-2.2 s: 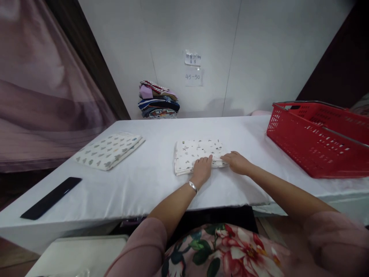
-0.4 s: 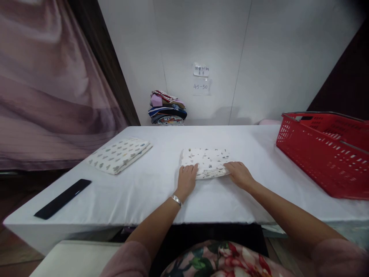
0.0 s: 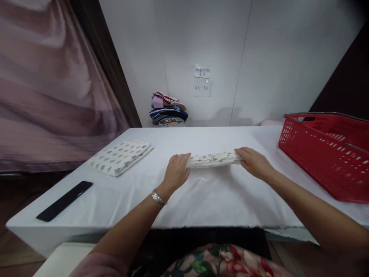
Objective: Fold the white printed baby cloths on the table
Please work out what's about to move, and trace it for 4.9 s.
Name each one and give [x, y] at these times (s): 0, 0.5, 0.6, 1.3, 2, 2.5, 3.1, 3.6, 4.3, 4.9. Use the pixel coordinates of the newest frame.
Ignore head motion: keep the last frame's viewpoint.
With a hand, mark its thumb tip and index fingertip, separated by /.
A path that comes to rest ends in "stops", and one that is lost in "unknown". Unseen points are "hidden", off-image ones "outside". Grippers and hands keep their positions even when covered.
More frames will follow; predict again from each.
white baby cloth with small animal prints: [212, 159] [220, 175] [217, 176] [213, 180] stops
left hand: [187, 168]/[192, 154] [190, 157]/[186, 149] [188, 160]/[184, 155] [189, 165]/[186, 158] [183, 164]/[185, 162] [184, 165]/[186, 163] [184, 163]/[186, 162] stops
right hand: [243, 160]/[233, 152] [233, 145]/[230, 138] [228, 150]/[225, 145] [209, 158]/[206, 156] [189, 164]/[189, 165] [189, 164]/[187, 164] [188, 160]/[188, 162] [189, 162]/[187, 161] [212, 155]/[209, 156] [210, 155]/[209, 156]

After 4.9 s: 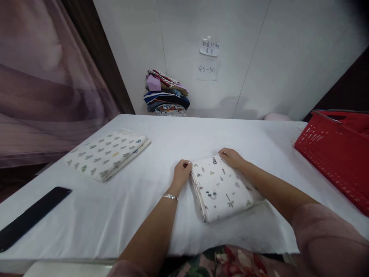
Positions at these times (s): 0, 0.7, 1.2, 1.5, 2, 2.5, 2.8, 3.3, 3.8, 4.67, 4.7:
white baby cloth with small animal prints: [224, 187] [224, 188] [222, 189] [222, 189] [226, 185] [227, 185] [226, 185] [227, 185] [226, 183] [229, 177] [230, 178]
right hand: [221, 155]/[219, 156] [215, 156]/[213, 158] [210, 158]/[209, 160] [214, 157]/[212, 159] [238, 153]/[235, 152] [237, 152]/[234, 152] [236, 154]/[234, 155] [235, 152]/[234, 148] [234, 153]/[238, 156] [212, 182]/[208, 171] [210, 189]/[205, 176]

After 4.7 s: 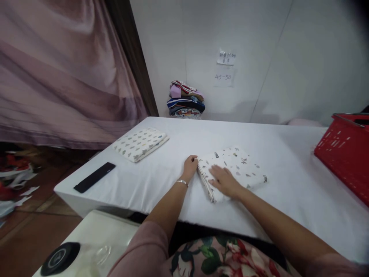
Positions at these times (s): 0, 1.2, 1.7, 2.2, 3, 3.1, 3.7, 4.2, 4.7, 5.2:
white baby cloth with small animal prints: [232, 172] [227, 173] [235, 169] [234, 167] [234, 166] [234, 164] [243, 171] [241, 176] stops
left hand: [197, 161]/[198, 157] [201, 157]/[200, 158] [211, 172]/[208, 175] [216, 161]/[213, 161] [216, 150]/[214, 151] [217, 150]/[214, 151] [222, 160]/[218, 164] [224, 167]/[220, 162] [223, 168]/[221, 168] [222, 169]/[221, 168]
right hand: [212, 177]/[210, 168] [262, 188]/[262, 185] [251, 158]/[253, 152] [224, 190]/[221, 176] [223, 192]/[217, 177] [224, 192]/[219, 176] [260, 172]/[262, 162] [230, 157]/[229, 150] [225, 152]/[223, 147] [233, 152]/[227, 149]

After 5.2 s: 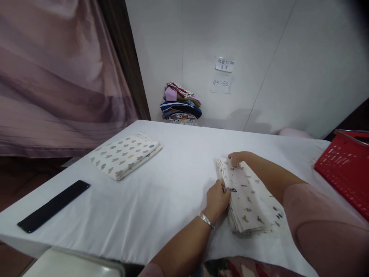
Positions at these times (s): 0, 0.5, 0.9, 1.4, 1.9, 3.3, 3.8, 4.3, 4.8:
white baby cloth with small animal prints: [249, 196] [255, 198] [261, 198] [251, 139] [223, 187] [227, 192] [226, 191] [231, 193] [225, 186]
left hand: [227, 189]/[225, 188] [227, 189]/[224, 182] [235, 196]/[229, 179] [215, 152]/[218, 143] [205, 202]/[212, 199] [187, 193]/[191, 190] [185, 195]/[189, 192] [205, 184]/[205, 178] [205, 187]/[204, 178]
right hand: [236, 166]/[228, 162] [241, 163]/[234, 159] [264, 161]/[258, 157] [281, 137]/[278, 133] [255, 207]/[247, 200] [252, 223]/[245, 216] [253, 226]/[245, 218] [253, 230]/[244, 220] [233, 213]/[227, 196]

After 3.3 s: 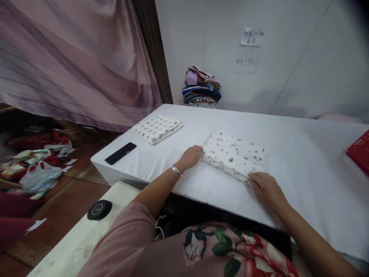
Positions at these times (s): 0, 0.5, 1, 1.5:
left hand: [200, 155]/[204, 154] [199, 157]/[203, 156] [215, 149]/[216, 146] [216, 154]/[216, 147]
right hand: [252, 180]/[247, 177] [252, 183]/[248, 178] [252, 185]/[246, 179] [236, 170]/[233, 159]

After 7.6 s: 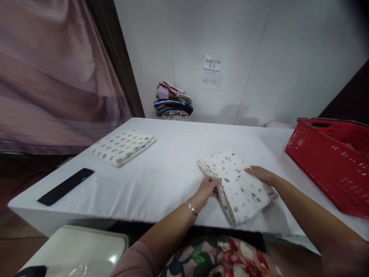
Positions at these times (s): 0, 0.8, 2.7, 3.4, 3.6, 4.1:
left hand: [222, 179]/[220, 180] [239, 176]/[235, 175] [223, 201]/[229, 199] [203, 192]/[207, 187] [174, 178]/[175, 171] [125, 161]/[123, 154]

